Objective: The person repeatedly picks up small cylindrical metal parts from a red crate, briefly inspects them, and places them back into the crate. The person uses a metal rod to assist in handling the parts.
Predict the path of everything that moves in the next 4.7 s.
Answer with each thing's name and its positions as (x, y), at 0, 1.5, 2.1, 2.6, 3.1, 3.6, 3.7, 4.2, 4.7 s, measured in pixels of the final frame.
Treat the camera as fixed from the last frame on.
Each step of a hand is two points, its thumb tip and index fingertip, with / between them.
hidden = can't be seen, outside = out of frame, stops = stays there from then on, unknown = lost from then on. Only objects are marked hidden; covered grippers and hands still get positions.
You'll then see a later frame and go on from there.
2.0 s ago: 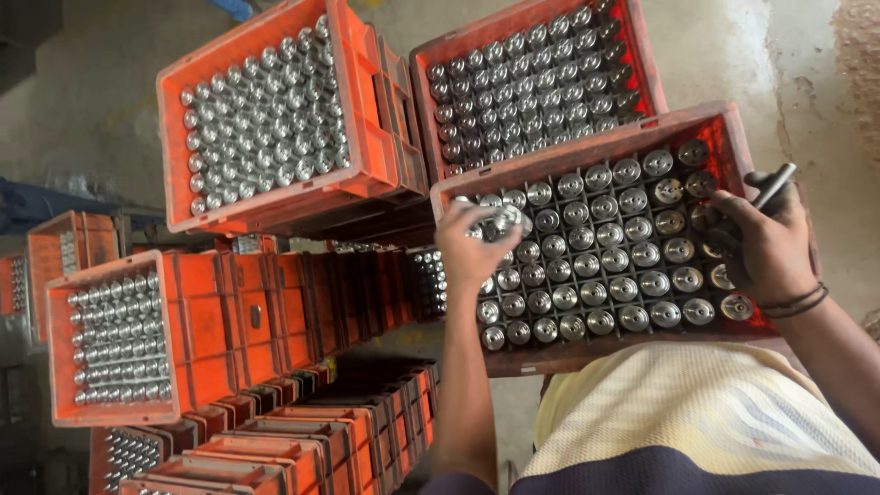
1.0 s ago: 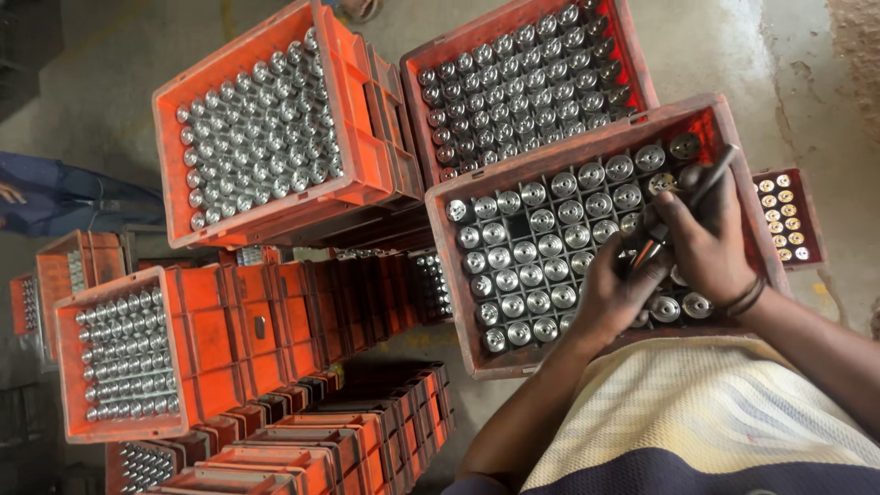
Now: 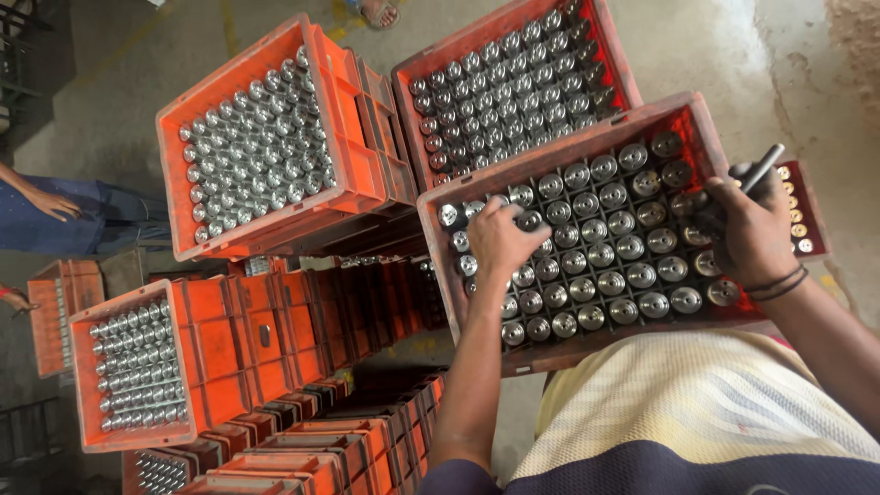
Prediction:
metal rod: (760, 169) (738, 178) (727, 184) (800, 148) (833, 188) (806, 202) (796, 201) (764, 198) (854, 143)
dark metal ring gauge: (710, 217) (684, 223) (671, 230) (722, 184) (755, 226) (733, 237) (725, 235) (693, 229) (754, 195)
shiny metal cylinder: (528, 221) (576, 264) (657, 268) (621, 269) (525, 231) stops
shiny metal cylinder: (558, 212) (558, 212) (558, 212) (558, 212) (558, 212) (558, 212) (558, 212) (580, 250) (661, 290)
left hand: (545, 232)/(520, 215) (579, 269)/(583, 244) (679, 279)/(653, 259) (638, 281)/(624, 264) (532, 247)/(510, 222) (538, 231)/(517, 216) (551, 233)/(523, 218) (588, 251)/(584, 238) (673, 287)/(664, 282)
right hand: (715, 184)/(736, 179) (691, 197)/(708, 180) (676, 206)/(699, 188) (744, 152)/(766, 150) (776, 194)/(800, 184) (754, 211)/(781, 200) (746, 210)/(770, 201) (716, 200)/(736, 191) (791, 158)/(805, 159)

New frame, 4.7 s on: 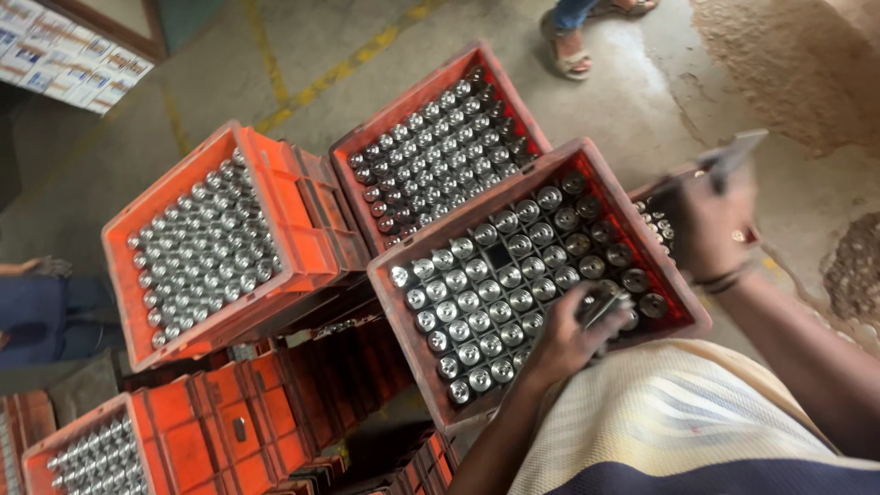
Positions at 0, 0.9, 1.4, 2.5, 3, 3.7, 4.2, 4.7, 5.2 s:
metal rod: (732, 151) (696, 177) (805, 129) (691, 180) (788, 167) (702, 187) outside (784, 171) (736, 173)
dark metal ring gauge: (667, 206) (647, 221) (729, 166) (642, 232) (719, 207) (644, 228) (683, 220) (718, 213) (669, 223)
shiny metal cylinder: (605, 308) (497, 257) stops
shiny metal cylinder: (520, 246) (568, 256) (547, 280) (518, 246) stops
shiny metal cylinder: (542, 234) (542, 234) (542, 234) (632, 276) (536, 235) stops
shiny metal cylinder: (567, 219) (567, 219) (567, 219) (567, 219) (567, 219) (626, 261) (574, 261) (568, 241) (562, 221)
shiny metal cylinder: (588, 208) (588, 208) (588, 208) (588, 208) (588, 208) (588, 208) (588, 208) (583, 207) (656, 255)
left hand: (618, 302)/(612, 298) (578, 265)/(576, 250) (564, 278)/(542, 264) (638, 270)/(641, 271) (560, 241)/(538, 223) (647, 260)/(641, 256) (592, 262)/(572, 247) (594, 215)/(574, 205) (672, 250)/(673, 244)
right hand: (687, 171)/(698, 170) (655, 197)/(673, 186) (752, 135)/(784, 129) (652, 202)/(671, 189) (734, 180)/(758, 174) (655, 200)/(679, 189) (865, 93)/outside (739, 182)/(760, 173) (685, 194)/(712, 188)

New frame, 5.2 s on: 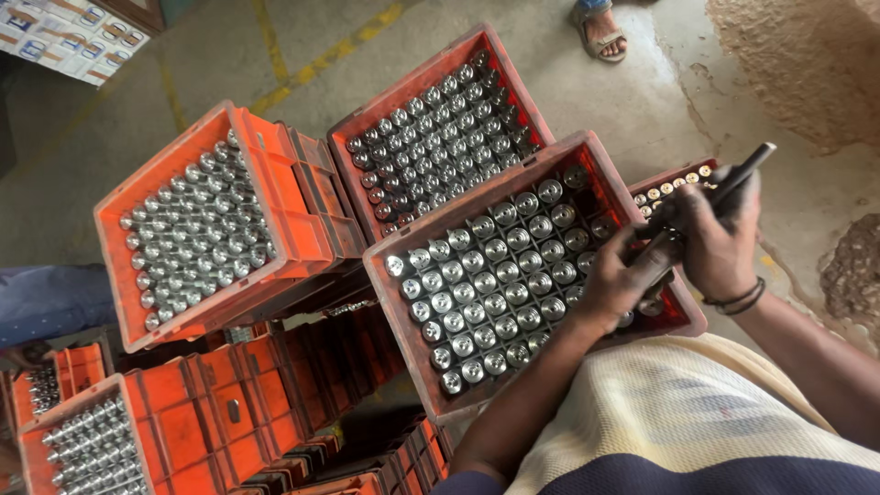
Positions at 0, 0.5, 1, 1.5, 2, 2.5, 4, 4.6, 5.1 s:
metal rod: (741, 172) outside (796, 168) (774, 135) (776, 158) (713, 165) (757, 140) (755, 165) (670, 177)
dark metal ring gauge: (670, 220) (800, 165) (723, 205) (696, 180) (710, 198) (656, 217) (686, 186) (696, 207) (626, 227)
shiny metal cylinder: (655, 253) (588, 204) stops
shiny metal cylinder: (575, 177) (575, 177) (572, 189) (638, 252) (574, 176) stops
shiny metal cylinder: (550, 191) (550, 191) (550, 191) (550, 191) (546, 192) (631, 250) (551, 189) stops
shiny metal cylinder: (527, 203) (527, 203) (527, 203) (527, 203) (527, 203) (527, 203) (611, 272) (526, 199) (526, 199)
shiny metal cylinder: (503, 213) (503, 213) (503, 213) (503, 213) (503, 213) (503, 213) (503, 213) (491, 224) (611, 259)
left hand: (672, 248)/(672, 242) (592, 220)/(574, 189) (568, 187)/(556, 185) (655, 254)/(642, 241) (560, 200)/(534, 183) (654, 256)/(638, 242) (630, 271)/(609, 253) (512, 221)/(491, 214) (631, 265)/(625, 260)
right hand: (688, 191)/(716, 186) (841, 130)/(858, 135) (742, 173)/(771, 162) (722, 153)/(747, 147) (726, 170)/(750, 162) (663, 185)/(685, 181) (709, 153)/(734, 145) (709, 173)/(732, 167) (629, 200)/(648, 194)

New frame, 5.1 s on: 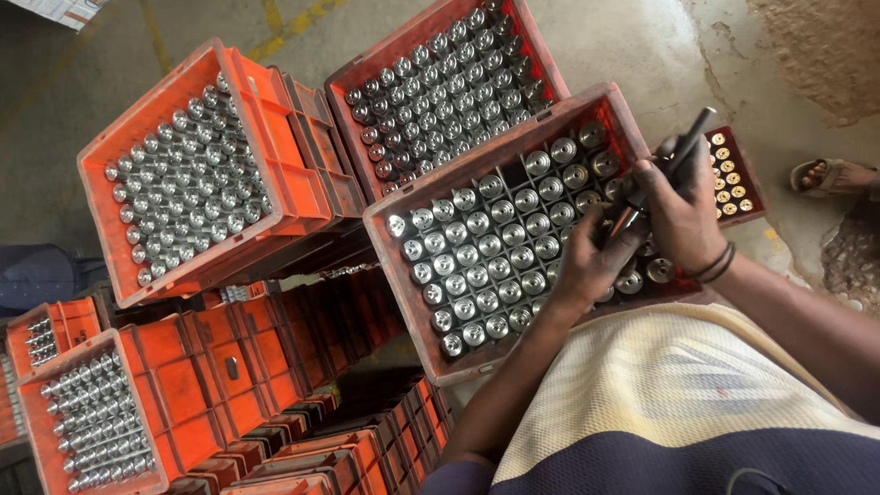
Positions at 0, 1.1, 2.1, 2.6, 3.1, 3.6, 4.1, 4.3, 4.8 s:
metal rod: (689, 140) (676, 140) (737, 130) (683, 115) (728, 122) (640, 141) (703, 109) (768, 58) (712, 126)
dark metal ring gauge: (638, 193) (624, 195) (676, 176) (627, 172) (670, 170) (601, 196) (635, 155) (741, 91) (661, 178)
shiny metal cylinder: (623, 224) (526, 176) stops
shiny metal cylinder: (490, 186) (606, 232) (490, 183) stops
shiny metal cylinder: (465, 199) (465, 199) (459, 212) (599, 240) (466, 196) stops
shiny metal cylinder: (443, 209) (443, 209) (443, 209) (443, 209) (444, 208) (580, 239) (569, 251) (450, 226) (447, 206)
left hand: (641, 232)/(634, 227) (625, 242)/(600, 215) (449, 210)/(440, 182) (624, 249)/(609, 229) (464, 213)/(436, 201) (600, 249)/(580, 222) (581, 260)/(565, 241) (478, 233)/(435, 218) (379, 207)/(378, 211)
right hand: (643, 164)/(663, 158) (634, 158)/(655, 152) (686, 138)/(710, 135) (645, 140)/(662, 131) (680, 139)/(703, 130) (604, 167)/(621, 158) (667, 114)/(684, 109) (778, 51)/(777, 59) (662, 140)/(690, 121)

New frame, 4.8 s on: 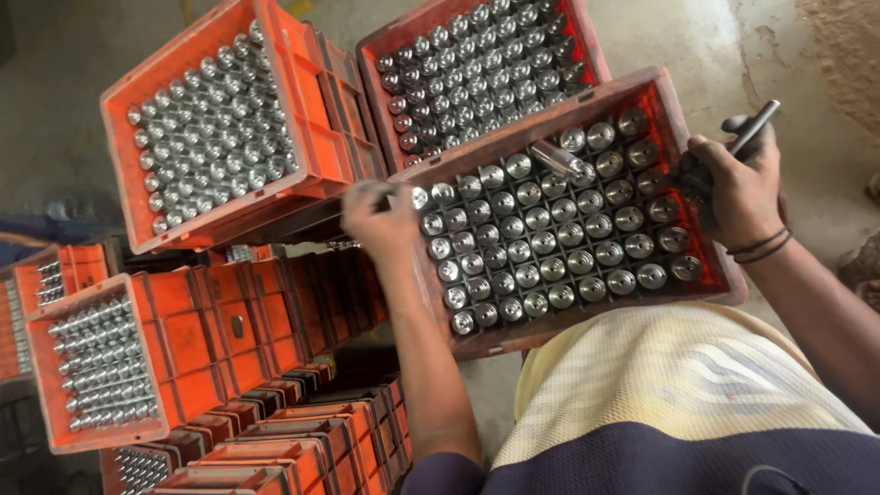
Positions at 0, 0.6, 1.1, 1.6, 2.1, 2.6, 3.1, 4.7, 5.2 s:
metal rod: (752, 129) (737, 134) (677, 132) (773, 109) (757, 132) (676, 145) (606, 122) (475, 386) outside
dark metal ring gauge: (692, 179) (684, 181) (633, 187) (705, 162) (697, 179) (626, 201) (586, 162) hidden hidden
red crate of metal cylinders with dividers: (564, 217) (564, 217) (564, 217) (564, 217) (564, 217) (564, 217) (564, 217) (539, 335) (307, 464)
shiny metal cylinder: (443, 194) (453, 217) (623, 227) (447, 193) (447, 193) (447, 193) (447, 193) hidden hidden
shiny metal cylinder: (418, 198) (418, 198) (418, 198) (419, 197) (402, 209) (605, 260) (425, 198) hidden hidden
left hand: (400, 181)/(398, 185) (426, 207)/(458, 193) (642, 240)/(641, 219) (438, 210)/(418, 191) (399, 216)/(388, 188) (618, 234)/(619, 218) (444, 208)/(424, 190) (489, 383)/(479, 375) outside/(266, 493)
right hand: (698, 139)/(729, 122) (687, 147)/(714, 134) (648, 151)/(667, 133) (720, 126)/(744, 117) (704, 146)/(730, 141) (621, 176)/(643, 158) (589, 155)/(592, 146) unknown

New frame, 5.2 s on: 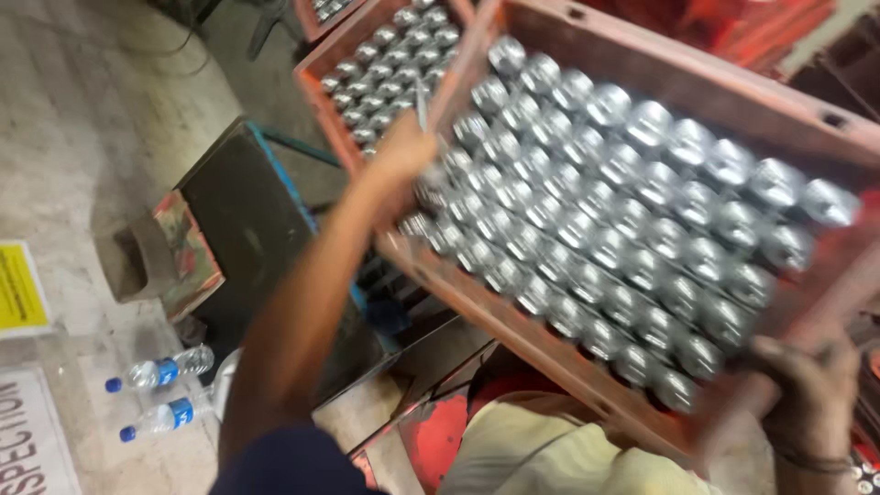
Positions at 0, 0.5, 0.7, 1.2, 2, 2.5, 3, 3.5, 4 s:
metal rod: (421, 104) outside outside outside (614, 260) (797, 451) outside outside outside
dark metal ring gauge: hidden hidden hidden hidden (723, 451) (783, 475) outside outside outside
red crate of metal cylinders with dividers: (619, 220) (426, 130) (426, 136) (421, 109) hidden hidden hidden hidden hidden
left hand: (436, 147)/(440, 139) outside outside outside (613, 304)/(621, 278) (774, 458)/(781, 450) outside outside outside
right hand: (760, 339)/(772, 339) (446, 256)/(469, 228) (445, 265)/(467, 239) (452, 235)/(480, 199) (695, 447)/(707, 428) (750, 465)/(761, 444) (878, 478)/outside outside outside

